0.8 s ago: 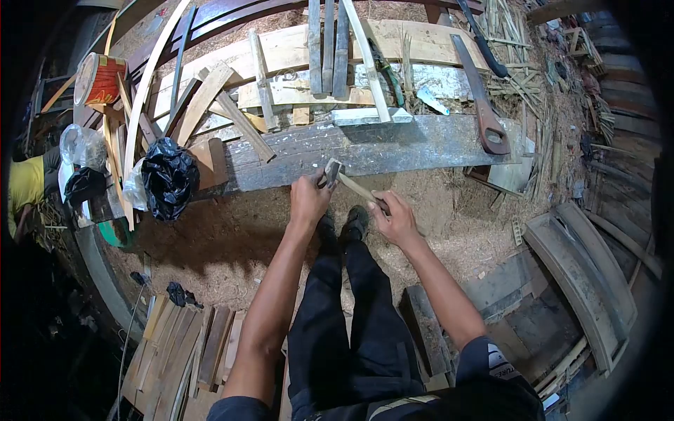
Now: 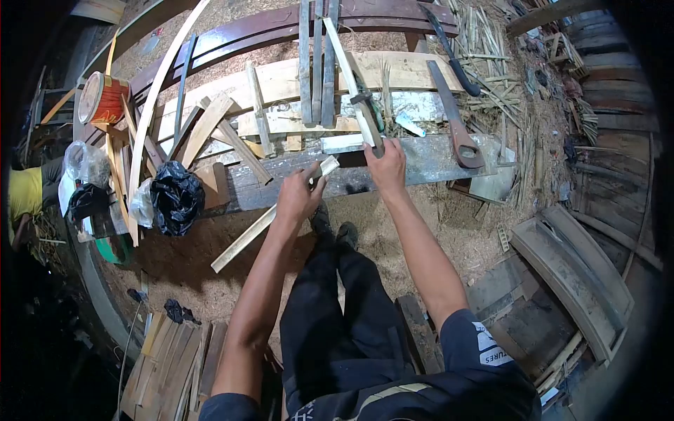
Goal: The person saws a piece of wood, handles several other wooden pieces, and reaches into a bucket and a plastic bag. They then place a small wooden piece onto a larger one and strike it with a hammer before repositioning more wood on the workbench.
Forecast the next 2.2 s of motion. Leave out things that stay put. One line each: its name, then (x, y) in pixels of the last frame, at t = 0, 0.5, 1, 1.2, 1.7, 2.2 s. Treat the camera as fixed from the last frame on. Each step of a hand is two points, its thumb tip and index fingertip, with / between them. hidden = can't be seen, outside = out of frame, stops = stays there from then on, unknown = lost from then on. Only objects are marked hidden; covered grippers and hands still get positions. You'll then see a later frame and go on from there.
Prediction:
hammer with wooden handle: (370, 123) (394, 116) (376, 135) (373, 135) (367, 134) (351, 127)
straight pale wooden strip: (272, 215) (270, 186) (283, 132) (295, 108) (323, 85) (308, 80)
slightly curved pale wooden strip: (349, 79) (362, 76) stops
left hand: (326, 180)/(318, 165) (337, 168)/(333, 151) (343, 164)/(354, 144) (339, 148)/(353, 123) (328, 154)/(329, 138) (322, 147)/(321, 134)
right hand: (365, 147)/(378, 146) (391, 135)/(400, 134) (364, 154)/(364, 154) (360, 153)/(360, 154) (348, 147)/(349, 146) (334, 136)/(335, 138)

